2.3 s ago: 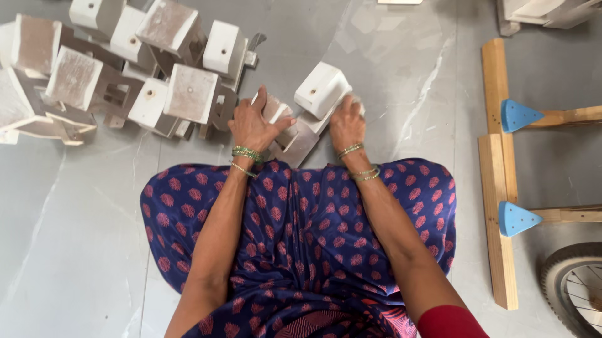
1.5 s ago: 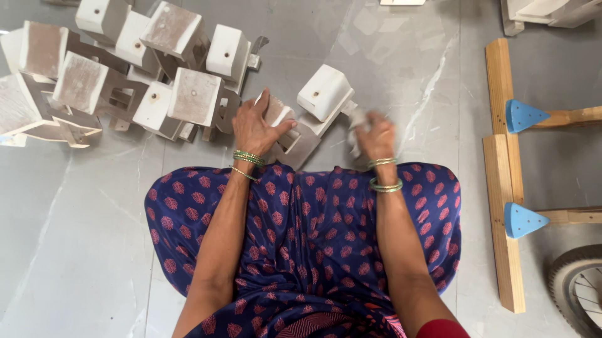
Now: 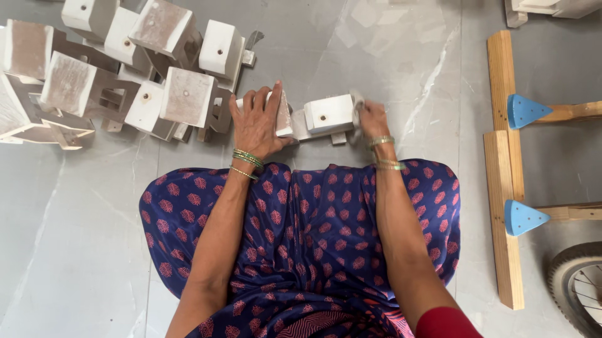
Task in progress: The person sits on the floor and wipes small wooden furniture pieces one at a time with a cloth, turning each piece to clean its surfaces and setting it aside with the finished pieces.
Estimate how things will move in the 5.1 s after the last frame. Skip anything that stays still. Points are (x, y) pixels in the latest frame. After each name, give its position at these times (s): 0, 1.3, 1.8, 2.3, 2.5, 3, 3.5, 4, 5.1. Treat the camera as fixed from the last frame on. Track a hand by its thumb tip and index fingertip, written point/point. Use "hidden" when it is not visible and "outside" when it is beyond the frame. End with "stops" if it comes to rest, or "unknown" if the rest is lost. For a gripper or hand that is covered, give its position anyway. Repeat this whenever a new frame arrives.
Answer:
white and brown wooden toy vehicle: (299, 118) (300, 109) (304, 110) (305, 113) (306, 112) (344, 116) (354, 118) stops
off-white wiping cloth: (357, 113) (354, 98) (320, 105) (322, 108) (341, 116) (333, 71) (327, 97) (323, 96) (304, 107)
left hand: (291, 145)/(277, 82) (298, 103)/(267, 63) (302, 100)/(283, 57) (299, 104)/(284, 61) (300, 103)/(284, 60) (332, 136)/(303, 80) (315, 137)/(298, 86) (318, 139)/(300, 88) (323, 137)/(305, 86)
right hand: (357, 105)/(356, 107) (360, 99)/(358, 89) (322, 100)/(316, 102) (330, 108)/(322, 107) (344, 114)/(338, 114) (349, 85)/(341, 69) (323, 122)/(310, 104) (320, 116)/(310, 94) (320, 130)/(303, 100)

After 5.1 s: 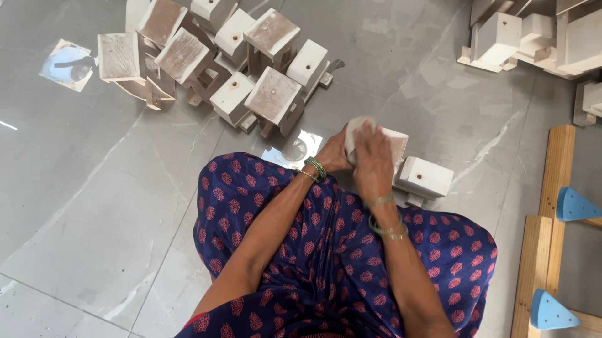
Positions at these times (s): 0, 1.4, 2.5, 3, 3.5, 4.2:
white and brown wooden toy vehicle: (400, 164) (387, 153) stops
off-white wiping cloth: (358, 136) (407, 164) (397, 178) (398, 173) (420, 159) (412, 162)
left hand: (364, 170)/(363, 119) (356, 165)/(352, 116) stops
right hand: (365, 161)/(359, 130) (420, 162)/(418, 154) (404, 169)/(415, 149) (403, 170)/(396, 149) (396, 158)/(412, 135) (391, 158)/(420, 135)

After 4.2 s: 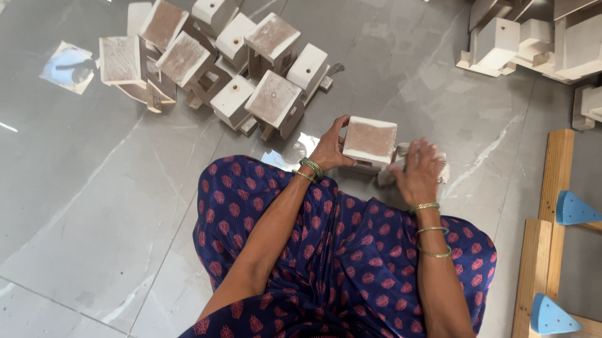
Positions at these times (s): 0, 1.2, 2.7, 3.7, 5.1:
white and brown wooden toy vehicle: (387, 154) (387, 153) (357, 148) (363, 148) (371, 143)
off-white wiping cloth: (412, 165) (404, 168) (403, 153) (409, 172) (417, 175)
left hand: (355, 166)/(350, 116) (360, 167)/(352, 115) (332, 121)/(316, 118) (346, 137)/(327, 110) (348, 144)/(376, 97)
right hand: (391, 161)/(420, 138) (419, 158)/(429, 141) (419, 157)/(418, 143) (429, 160)/(432, 155) (432, 165)/(433, 151)

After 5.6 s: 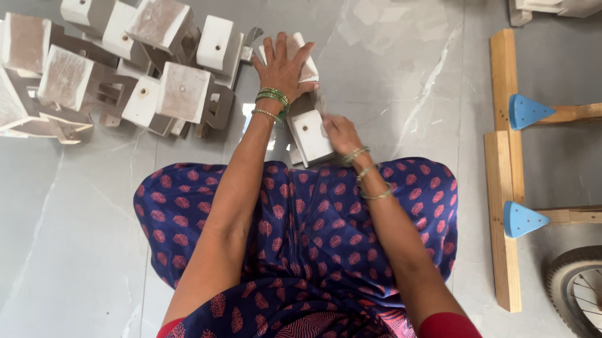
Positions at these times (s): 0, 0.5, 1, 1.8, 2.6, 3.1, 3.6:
white and brown wooden toy vehicle: (305, 105) (301, 105) (300, 104) (301, 104) (311, 121) (266, 96) (13, 220)
off-white wiping cloth: (322, 105) (316, 104) (315, 104) (332, 142) (384, 101) (392, 102) (386, 101)
left hand: (319, 87)/(314, 37) (319, 89)/(315, 38) (319, 91)/(317, 38) (319, 92)/(316, 39) (289, 147)/(296, 81) (248, 141)/(209, 105) (51, 259)/(5, 276)
right hand: (323, 118)/(318, 113) (322, 112)/(316, 103) (318, 112)/(314, 105) (330, 138)/(319, 132) (398, 91)/(402, 79) (409, 92)/(410, 81) (409, 75)/(404, 82)

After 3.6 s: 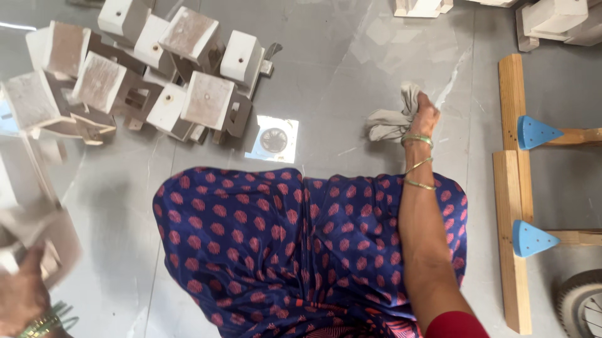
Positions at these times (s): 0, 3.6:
white and brown wooden toy vehicle: (28, 216) (104, 245)
off-white wiping cloth: (395, 117) (420, 40)
left hand: (60, 257)/(14, 272) (108, 231)/(54, 259)
right hand: (419, 94)/(414, 100) outside

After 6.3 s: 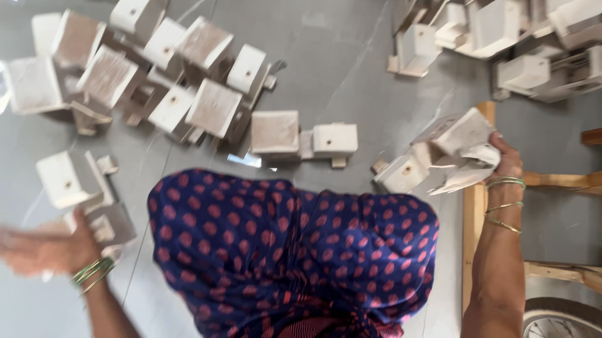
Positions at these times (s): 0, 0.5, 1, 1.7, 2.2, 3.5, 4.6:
off-white wiping cloth: (468, 171) (468, 195) (411, 196) (307, 118) (308, 135) (312, 158) (350, 143)
white wooden toy vehicle: (303, 138) (310, 130) (332, 134) (337, 139) (339, 141) (336, 141) (322, 142)
white wooden toy vehicle: (435, 152) (438, 162) (439, 168) stops
left hand: (85, 210)/(4, 230) (299, 155)/(277, 97) (305, 157)/(296, 106) (306, 159)/(288, 114) (306, 162)/(289, 114) (309, 162)/(285, 112) (314, 163)/(306, 116)
right hand: (497, 131)/(487, 128) (497, 168)/(491, 173) (437, 183)/(434, 165) (305, 145)/(298, 125) (309, 143)/(301, 123) (324, 168)/(313, 151) (365, 146)/(369, 120)

